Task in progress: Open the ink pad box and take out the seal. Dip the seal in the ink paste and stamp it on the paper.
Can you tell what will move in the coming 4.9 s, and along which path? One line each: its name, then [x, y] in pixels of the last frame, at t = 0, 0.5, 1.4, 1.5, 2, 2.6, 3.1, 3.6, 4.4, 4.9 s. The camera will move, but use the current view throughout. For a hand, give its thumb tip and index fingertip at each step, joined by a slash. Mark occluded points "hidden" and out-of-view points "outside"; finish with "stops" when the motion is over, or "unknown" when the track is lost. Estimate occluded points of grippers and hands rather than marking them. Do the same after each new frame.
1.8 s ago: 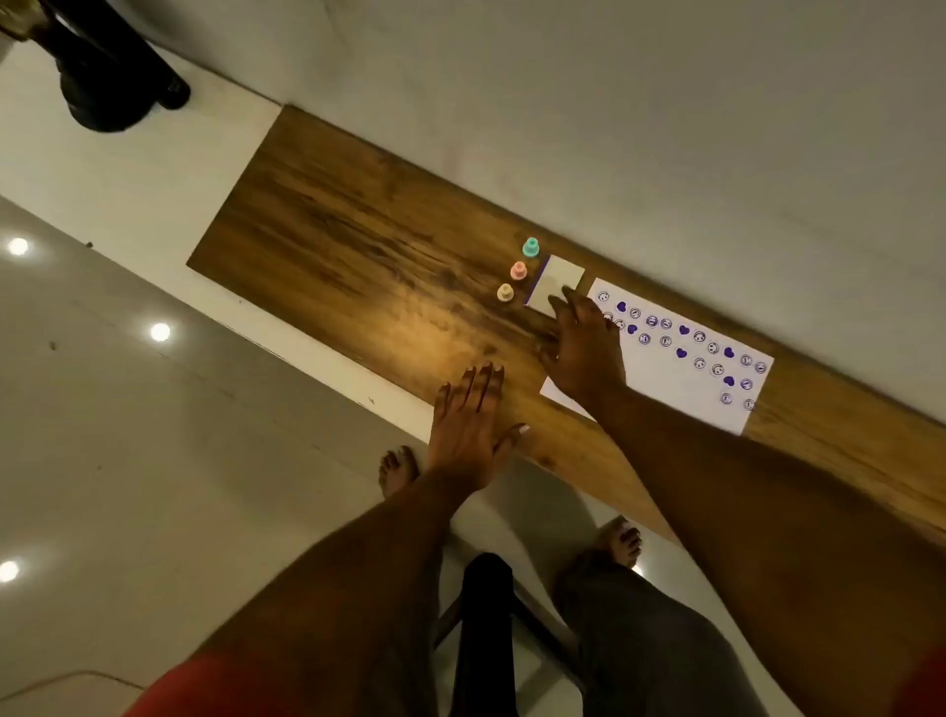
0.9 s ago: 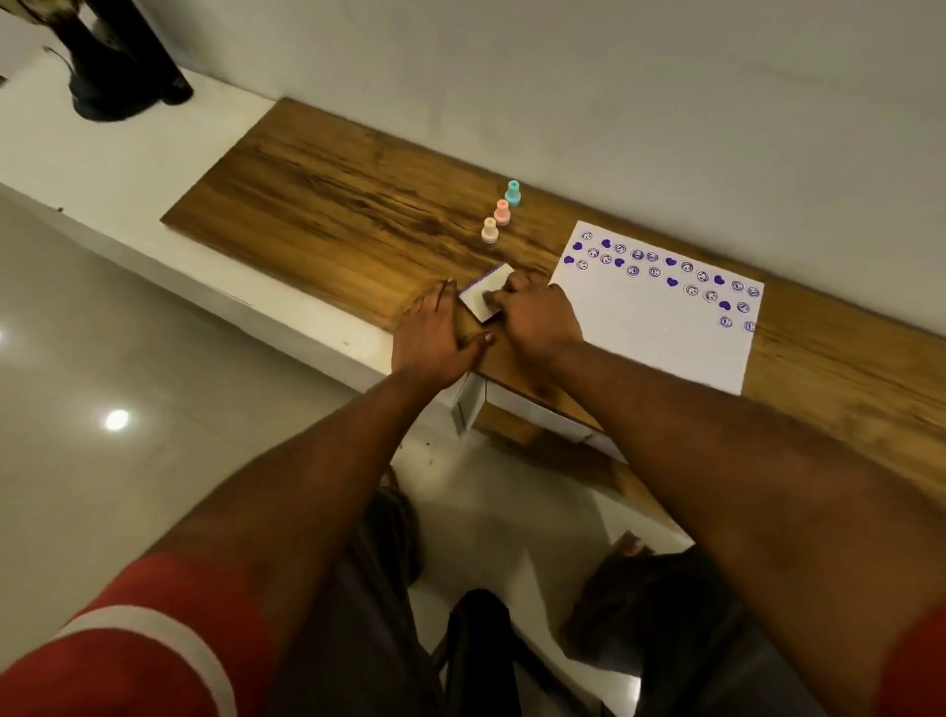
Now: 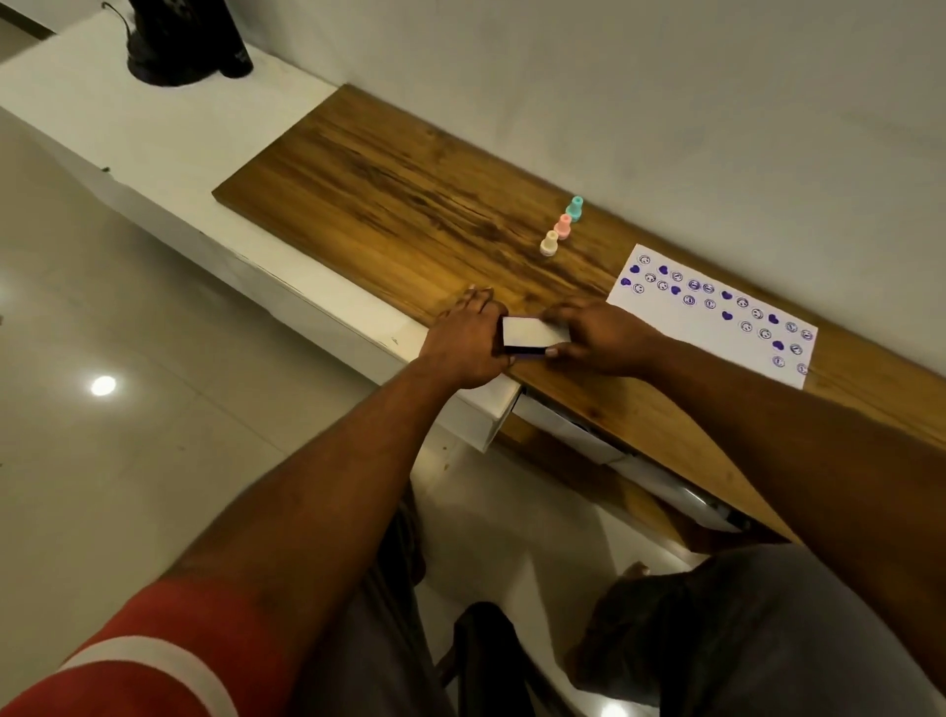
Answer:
cream stamp: [550, 242] [550, 242] [549, 240] [550, 237] [478, 274] [485, 276] [493, 299] [554, 307] [545, 325] [543, 324]
left hand: [514, 357]/[503, 306] [514, 357]/[494, 288] [510, 321]/[478, 266] [496, 300]/[467, 254] [479, 301]/[460, 272] [477, 296]/[471, 285] [484, 309]/[480, 295] [504, 303]/[492, 275] [536, 349]/[519, 309] [540, 347]/[522, 304]
right hand: [549, 352]/[543, 315] [553, 286]/[549, 301] [554, 234]/[562, 227] [547, 236]/[557, 232] [478, 272]/[481, 272] [477, 272]/[502, 289] [489, 295]/[507, 303] [547, 306]/[559, 306] [543, 328]/[558, 324] [541, 327]/[559, 323]

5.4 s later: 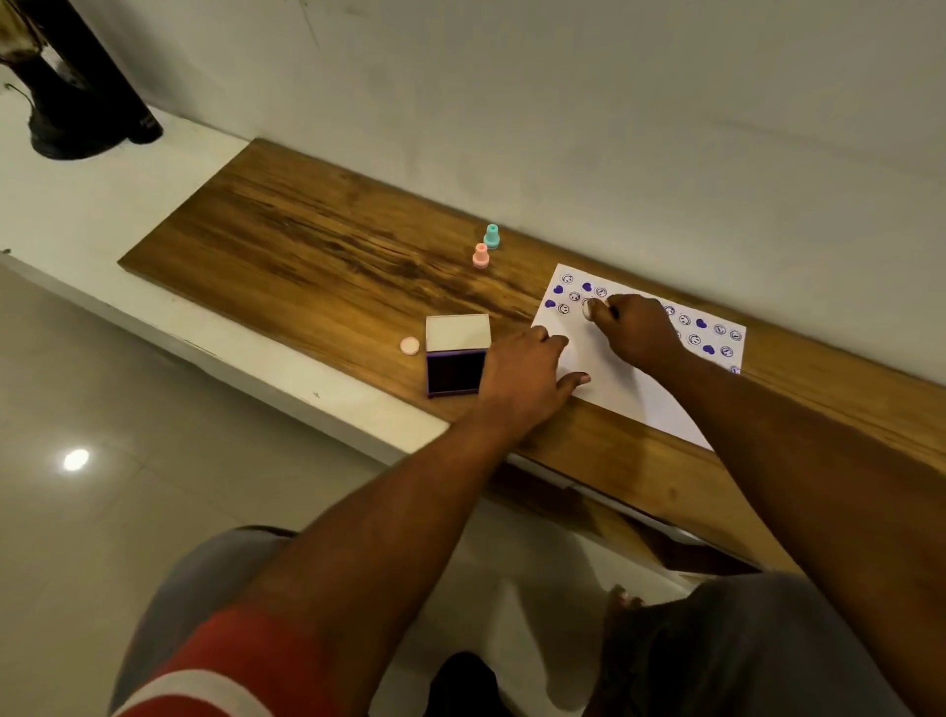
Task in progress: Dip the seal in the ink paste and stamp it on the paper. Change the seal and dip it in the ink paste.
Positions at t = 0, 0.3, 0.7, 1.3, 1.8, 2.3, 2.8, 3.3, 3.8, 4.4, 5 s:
cream stamp: [591, 309] [586, 311] [583, 310] [576, 310] [579, 307] [598, 285] [423, 324] [407, 342] [411, 339] [408, 335] [401, 328]
left hand: [585, 371]/[558, 332] [590, 369]/[556, 338] [588, 366]/[555, 337] [591, 368]/[558, 339] [589, 370]/[558, 341] [545, 345]/[522, 314] [413, 363]/[395, 338] [409, 357]/[396, 338] [409, 354]/[399, 336] [407, 353]/[397, 336] [409, 329]/[378, 303]
right hand: [592, 299]/[611, 332] [585, 303]/[603, 335] [583, 300]/[603, 328] [578, 302]/[596, 309] [584, 297]/[599, 311] [605, 282]/[597, 292] [422, 333]/[426, 317] [409, 347]/[410, 326] [406, 341]/[411, 324] [400, 333]/[410, 328] [474, 255]/[479, 236]

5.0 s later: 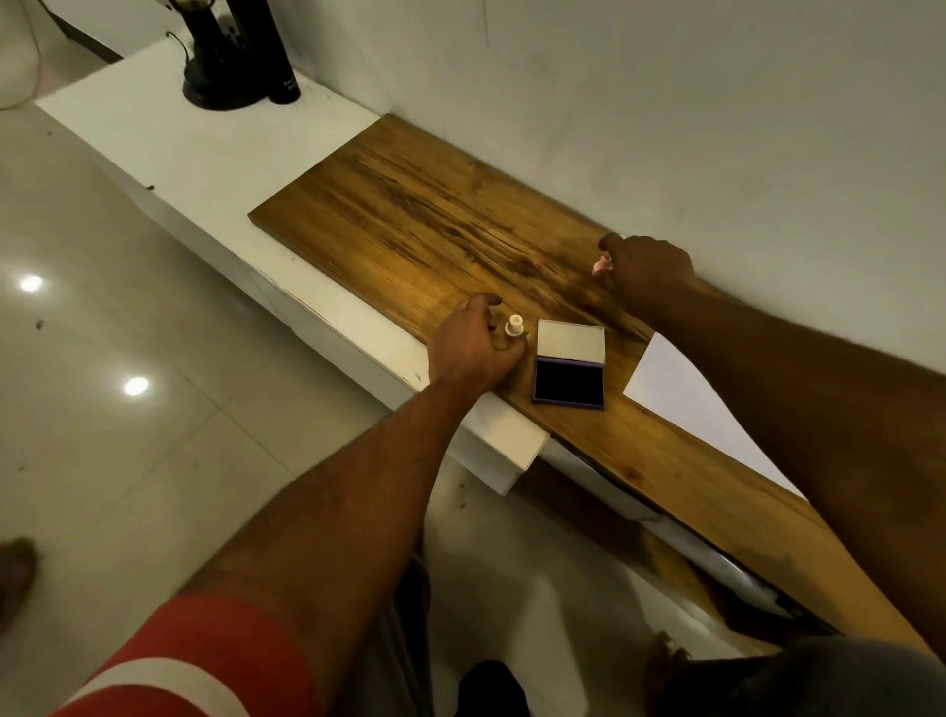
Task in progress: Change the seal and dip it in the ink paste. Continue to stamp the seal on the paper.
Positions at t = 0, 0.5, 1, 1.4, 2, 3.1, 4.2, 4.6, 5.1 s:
pink stamp: [602, 265] [621, 326] [618, 410] [609, 426] [571, 395] [597, 368] [575, 373] [615, 351] [722, 346]
pink round stamp cap: hidden hidden hidden hidden [546, 428] hidden hidden hidden [511, 362]
left hand: [529, 329]/[497, 297] [560, 323]/[535, 294] [610, 448]/[591, 412] [619, 457]/[606, 432] [578, 416]/[562, 399] [565, 384]/[541, 333] [566, 390]/[553, 348] [592, 374]/[574, 324] [720, 413]/[683, 358]
right hand: [604, 265]/[611, 246] [625, 330]/[632, 328] [629, 421]/[635, 407] [617, 433]/[619, 430] [574, 399]/[586, 401] [600, 368]/[609, 359] [582, 386]/[594, 360] [612, 348]/[622, 366] [735, 337]/[740, 371]

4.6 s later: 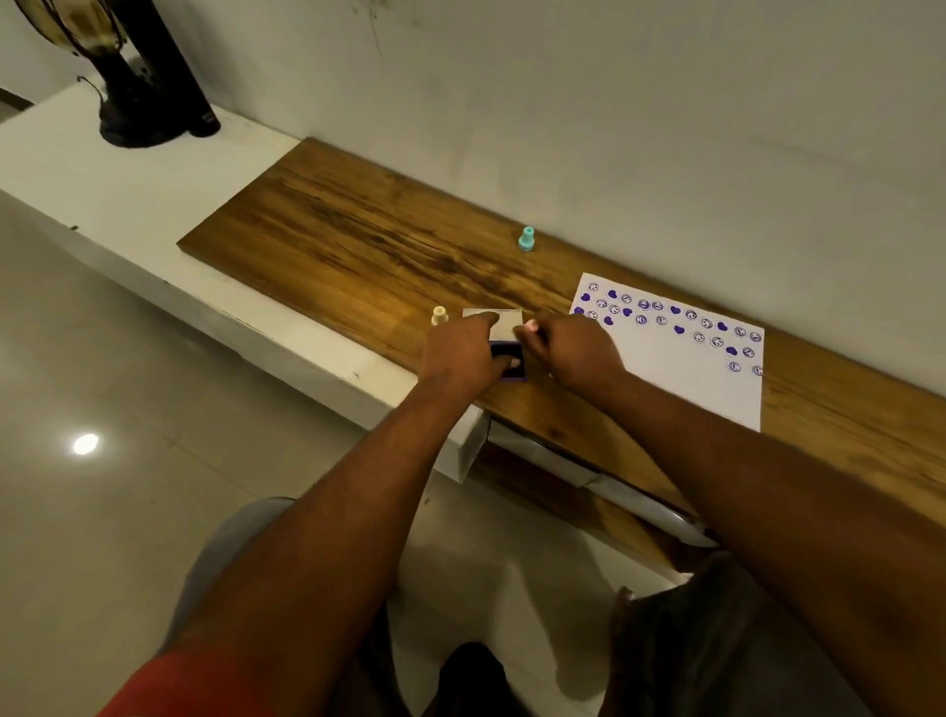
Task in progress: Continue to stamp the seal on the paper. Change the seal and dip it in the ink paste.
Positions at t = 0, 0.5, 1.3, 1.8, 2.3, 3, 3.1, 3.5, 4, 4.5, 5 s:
pink stamp: [531, 328] [637, 310] [629, 316] [625, 312] [675, 283] [442, 334] [431, 336] [424, 342] [427, 339] [421, 333] [415, 327]
left hand: [510, 350]/[490, 308] [625, 370]/[591, 328] [628, 374]/[586, 336] [626, 373]/[586, 333] [615, 367]/[592, 318] [439, 356]/[418, 338] [440, 354]/[423, 341] [440, 352]/[431, 347] [441, 352]/[433, 346] [448, 354]/[431, 346] [434, 334]/[418, 327]
right hand: [522, 323]/[536, 339] [631, 303]/[641, 333] [627, 314]/[641, 318] [622, 313]/[640, 316] [682, 273]/[658, 301] [448, 333]/[456, 318] [438, 334]/[448, 319] [430, 339]/[434, 324] [438, 332]/[450, 331] [439, 335]/[447, 328] [494, 290]/[509, 284]

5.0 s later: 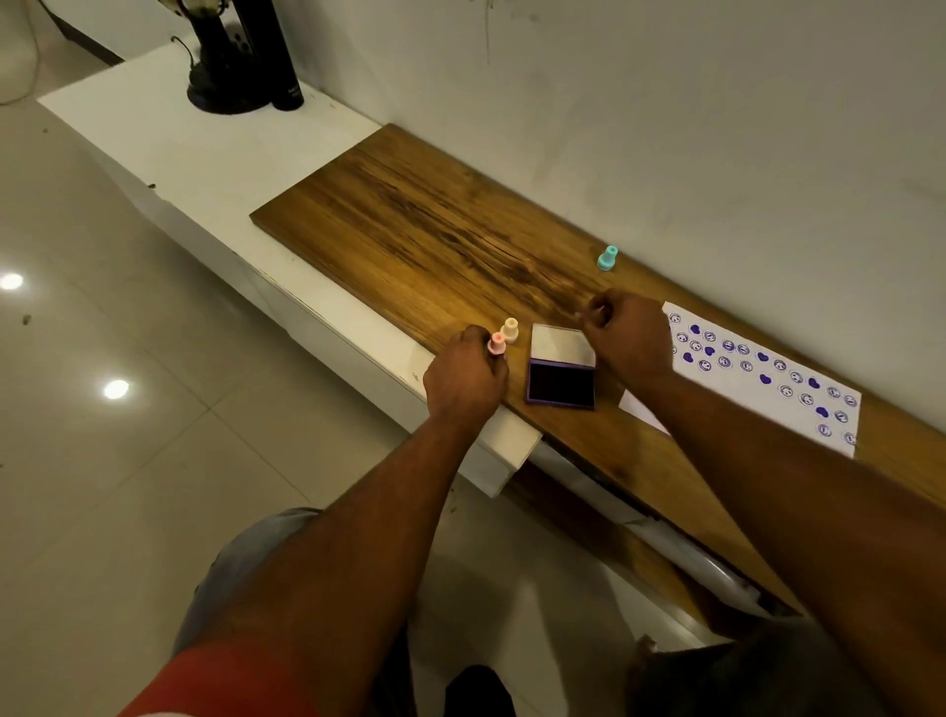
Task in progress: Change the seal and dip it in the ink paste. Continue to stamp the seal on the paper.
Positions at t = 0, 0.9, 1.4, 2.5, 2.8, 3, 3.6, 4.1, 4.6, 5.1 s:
teal stamp: [608, 257] [583, 302] [560, 328] [545, 336] [570, 348] [583, 347] [600, 276] [565, 369] [565, 369] [703, 353]
teal round stamp cap: hidden hidden [554, 337] [502, 365] [503, 366] [510, 371] stops
left hand: [505, 347]/[486, 337] [552, 338]/[525, 301] [559, 342]/[547, 320] [505, 367]/[491, 350] [512, 370]/[496, 342] [543, 378]/[522, 338] [556, 395]/[538, 355] [554, 396]/[537, 363] [561, 398]/[542, 361] [652, 392]/[631, 342]
right hand: [576, 310]/[591, 305] [581, 303]/[590, 290] [559, 328]/[562, 315] [541, 333]/[560, 343] [563, 346]/[579, 348] [576, 348]/[591, 350] [600, 269]/[621, 288] [562, 393]/[579, 376] [558, 393]/[579, 375] [701, 347]/[720, 385]

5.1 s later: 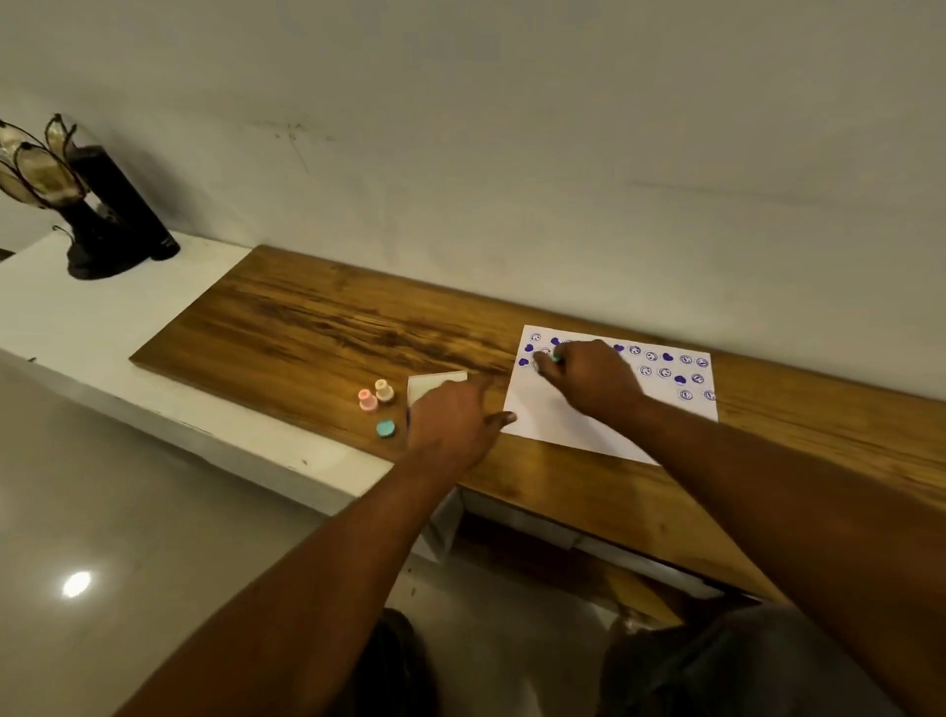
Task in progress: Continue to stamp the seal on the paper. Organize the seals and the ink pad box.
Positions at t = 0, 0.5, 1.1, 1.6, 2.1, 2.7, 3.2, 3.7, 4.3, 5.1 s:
teal stamp: [550, 359] [599, 358] [585, 358] [580, 367] [594, 353] [443, 372] [374, 421] stops
left hand: [512, 407]/[485, 368] [593, 405]/[543, 367] [592, 406]/[541, 367] [590, 403]/[542, 368] [586, 407]/[540, 362] [384, 422]/[360, 407] [384, 427]/[373, 431] [380, 432]/[372, 438] [385, 420]/[373, 426] [422, 440]/[369, 418]
right hand: [537, 354]/[567, 383] [587, 353]/[620, 378] [578, 338]/[599, 351] [578, 361]/[598, 367] [594, 340]/[607, 373] [438, 377]/[444, 366] [370, 415]/[371, 396] [369, 415]/[389, 409] [373, 394]/[397, 385] [394, 382]/[437, 362]

